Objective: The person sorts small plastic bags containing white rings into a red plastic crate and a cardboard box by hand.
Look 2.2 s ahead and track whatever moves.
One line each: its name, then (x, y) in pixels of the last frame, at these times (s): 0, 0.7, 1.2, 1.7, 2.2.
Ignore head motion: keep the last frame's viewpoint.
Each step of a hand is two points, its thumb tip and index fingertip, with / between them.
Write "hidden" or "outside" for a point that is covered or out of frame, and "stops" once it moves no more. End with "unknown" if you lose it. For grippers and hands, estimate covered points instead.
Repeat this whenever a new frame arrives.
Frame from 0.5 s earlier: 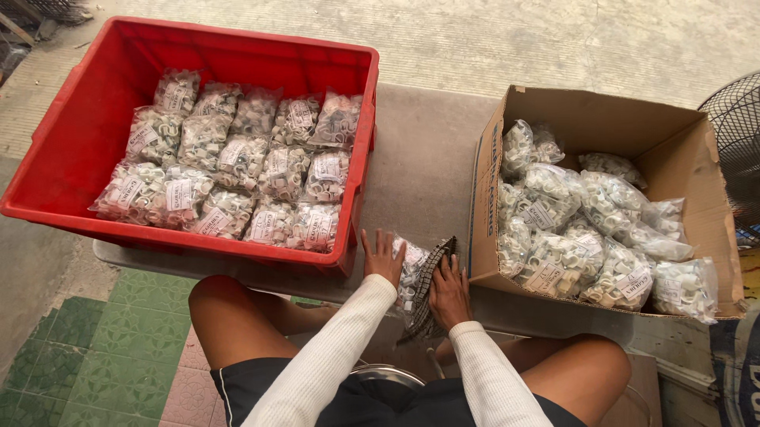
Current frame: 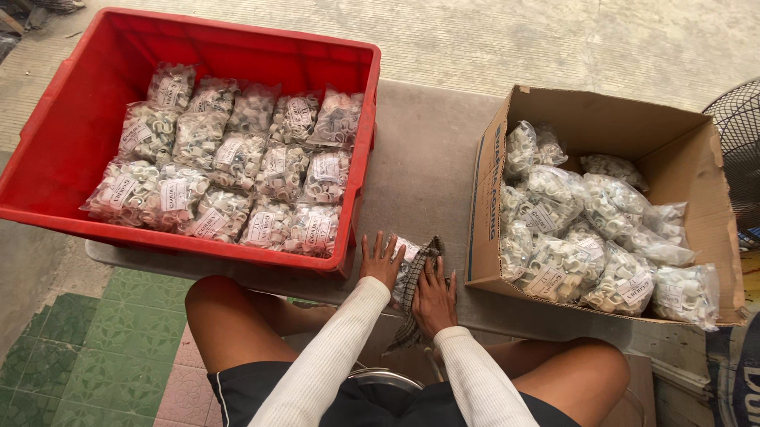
left hand: (393, 272)/(408, 249) (394, 270)/(408, 247) (394, 270)/(404, 243) (400, 286)/(407, 245) (399, 288)/(408, 245)
right hand: (417, 288)/(418, 268) (418, 275)/(429, 255) (411, 297)/(402, 271) (421, 270)/(428, 251) (427, 271)/(433, 253)

